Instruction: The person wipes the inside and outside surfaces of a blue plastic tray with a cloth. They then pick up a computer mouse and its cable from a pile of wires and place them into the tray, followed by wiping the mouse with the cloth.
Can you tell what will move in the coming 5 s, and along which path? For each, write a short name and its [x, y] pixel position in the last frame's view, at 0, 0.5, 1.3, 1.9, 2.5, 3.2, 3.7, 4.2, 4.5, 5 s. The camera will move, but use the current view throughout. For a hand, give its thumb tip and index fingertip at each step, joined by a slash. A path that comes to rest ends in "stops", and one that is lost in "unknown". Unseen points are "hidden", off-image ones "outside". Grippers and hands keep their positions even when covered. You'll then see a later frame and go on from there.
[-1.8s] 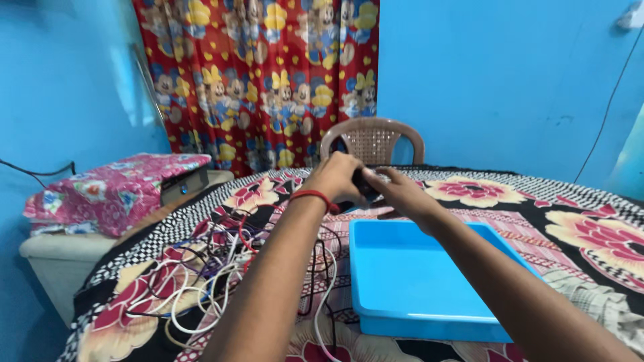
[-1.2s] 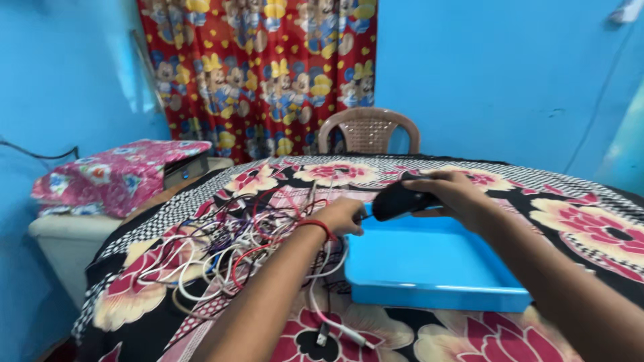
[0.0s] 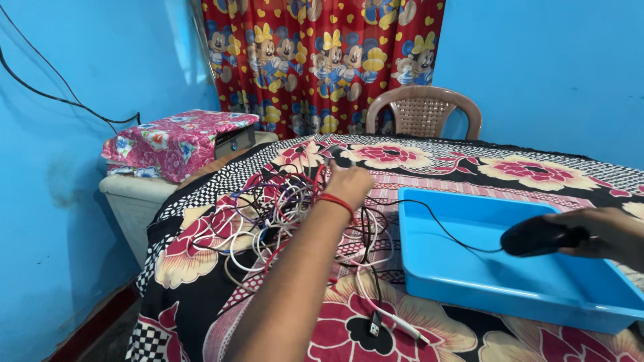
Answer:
black computer mouse: [539, 237] [528, 256] [583, 276] stops
black mouse cable: [435, 217] [444, 220] [449, 207] [474, 179] [439, 194] [444, 157] [461, 213] [470, 219] [458, 212] [470, 138]
tangled bunch of cables: [287, 216] [292, 219] [292, 219] [279, 215] [298, 205] [298, 213] [301, 213] [297, 213] [299, 211] [314, 193]
left hand: [357, 186]/[360, 188] [394, 200]/[399, 184] [418, 189]/[416, 189] [350, 187]/[353, 186] [401, 141]/[407, 132] [358, 176]/[360, 176] [348, 190]/[343, 188] [366, 209]/[359, 199] [349, 193]/[354, 193] [306, 156]/[315, 151]
right hand: [550, 229]/[551, 234] [534, 238]/[546, 244] [431, 200]/[429, 174] [600, 180]/[595, 175] [445, 143]/[454, 113] [510, 156]/[504, 144] [539, 211]/[527, 203] [400, 214]/[389, 191] [420, 190]/[409, 187] [556, 137]/[543, 129]

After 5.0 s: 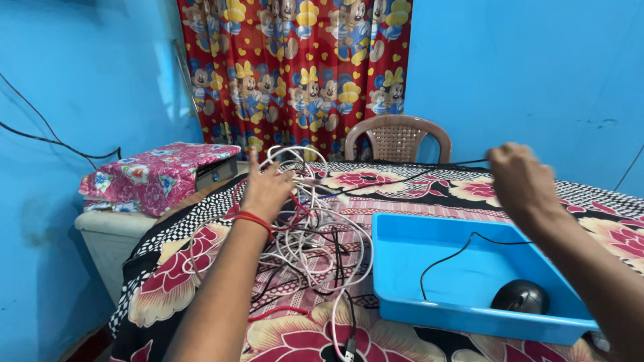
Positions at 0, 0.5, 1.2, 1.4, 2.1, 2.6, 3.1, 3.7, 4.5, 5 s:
black mouse cable: [433, 170] [441, 238] [508, 258] [511, 258] [463, 233] [488, 240] [479, 266] [431, 257] [419, 186] [455, 172]
tangled bunch of cables: [292, 226] [292, 235] [279, 240] [281, 241] [277, 246] [279, 241] [277, 251] stops
short blue cable: [332, 196] [332, 196] [332, 196] [362, 216] [430, 175] [468, 184] [456, 217] [384, 210] [559, 307] [559, 307]
left hand: [283, 191]/[292, 185] [286, 210]/[291, 207] [330, 214]/[334, 212] [344, 217]/[347, 214] [311, 218]/[317, 214] [346, 219]/[360, 211] [359, 208]/[357, 208] [352, 175]/[350, 171] [345, 221]/[349, 210] [334, 192]/[334, 189]
right hand: [506, 167]/[495, 160] [466, 231]/[465, 225] [389, 232]/[379, 211] [381, 226]/[374, 201] [468, 180]/[461, 173] [513, 195]/[509, 186] [513, 207]/[509, 202] [469, 206]/[442, 194] [446, 181]/[440, 174] [516, 196]/[511, 191]

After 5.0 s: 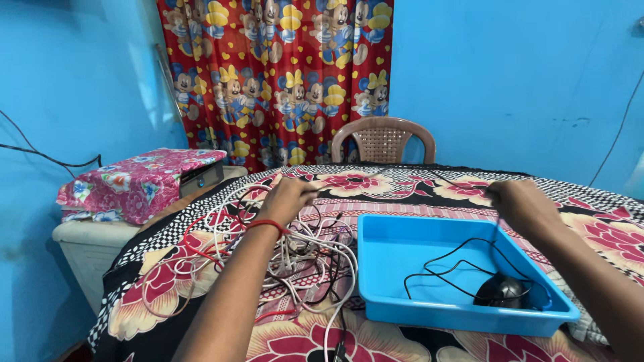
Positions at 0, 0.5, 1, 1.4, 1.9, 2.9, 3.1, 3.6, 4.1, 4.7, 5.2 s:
black mouse cable: [433, 173] [380, 197] [394, 210] [365, 192] [437, 168] [417, 247] [418, 249] [416, 244] [401, 251] [405, 257] [406, 256]
white checked cloth: [584, 320] [584, 320] [584, 320] [584, 320] [584, 320] [584, 320] outside outside [400, 169] [388, 184] [404, 197]
left hand: [316, 196]/[316, 193] [338, 178]/[336, 174] [345, 193]/[343, 191] [349, 208]/[348, 202] [328, 208]/[326, 202] [337, 220]/[339, 208] [345, 228]/[352, 203] [362, 197]/[367, 180] [372, 160]/[377, 149] [379, 164]/[388, 163] [381, 169]/[383, 162]
right hand: [490, 195]/[486, 191] [397, 232]/[373, 167] [392, 180]/[391, 164] [401, 193]/[383, 180] [480, 168]/[468, 159] [573, 301]/[581, 283] [581, 347]/[563, 304] [606, 223]/[601, 202] [405, 157]/[398, 150] [376, 185]/[396, 132] [391, 192]/[405, 169]

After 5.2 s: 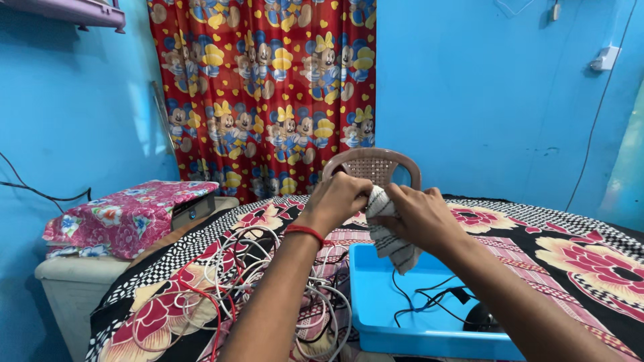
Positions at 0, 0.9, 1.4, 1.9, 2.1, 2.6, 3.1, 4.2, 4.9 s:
black mouse cable: [396, 284] [398, 284] [398, 278] [397, 276] [398, 278] [402, 286] [399, 281] [402, 282] [426, 292]
white checked cloth: [390, 229] [385, 241] [381, 244] [363, 240] [375, 238] [370, 249] [390, 241] [384, 251] [384, 251]
left hand: [369, 199]/[372, 192] [337, 218]/[332, 196] [346, 215]/[346, 209] [360, 211]/[356, 209] [351, 210]/[344, 214] [361, 209]/[361, 206] [354, 213]/[357, 208] [365, 210]/[365, 206] [348, 212]/[349, 209]
right hand: [380, 221]/[392, 198] [386, 219]/[381, 187] [391, 217]/[383, 185] [381, 206]/[373, 177] [388, 210]/[376, 181] [383, 225]/[373, 195] [404, 223]/[389, 194] [394, 224]/[384, 199] [395, 221]/[386, 195]

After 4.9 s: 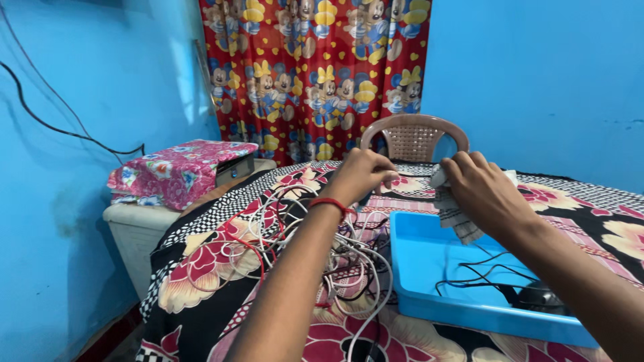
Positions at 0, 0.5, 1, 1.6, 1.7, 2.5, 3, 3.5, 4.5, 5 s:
black mouse cable: [478, 261] [456, 249] [463, 245] [460, 248] [461, 248] [461, 249] [454, 253] [455, 241] [458, 237] [479, 223]
white checked cloth: [456, 206] [445, 203] [458, 200] [453, 206] [456, 206] [445, 204] [443, 202] [466, 203] [463, 188] [520, 169]
left hand: [399, 175]/[399, 172] [413, 174]/[415, 171] [383, 194]/[386, 186] [413, 181]/[415, 180] [407, 180]/[410, 179] [408, 178]/[411, 174] [399, 171]/[400, 167] [400, 175]/[402, 176] [418, 162]/[423, 162] [465, 140]/[468, 136]
right hand: [450, 187]/[443, 159] [446, 189]/[437, 160] [458, 183]/[449, 157] [451, 187]/[443, 162] [451, 190]/[443, 162] [446, 188]/[434, 161] [445, 183]/[435, 155] [456, 180]/[444, 156] [466, 171]/[453, 141] [510, 157]/[509, 122]

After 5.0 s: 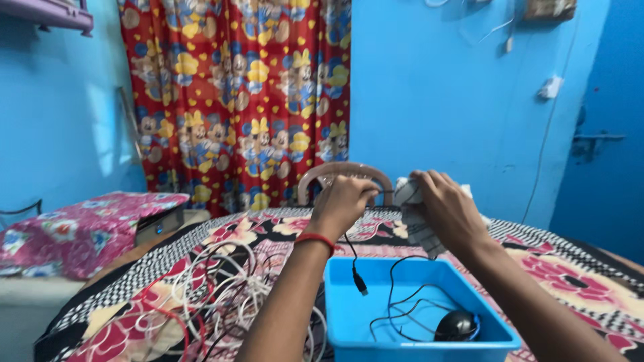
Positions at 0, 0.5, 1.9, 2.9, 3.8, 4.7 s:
black mouse cable: [394, 266] [394, 270] [410, 271] [373, 207] [377, 212] [376, 212]
white checked cloth: [421, 216] [427, 230] [423, 234] [412, 230] [431, 238] [421, 236]
left hand: [377, 193]/[379, 189] [387, 204]/[388, 201] [328, 211]/[328, 209] [366, 214]/[368, 209] [340, 215]/[343, 211] [360, 216]/[364, 214]
right hand: [412, 206]/[408, 177] [425, 215]/[412, 188] [420, 220]/[410, 197] [410, 221]/[398, 198] [426, 223]/[415, 203] [411, 222]/[400, 198]

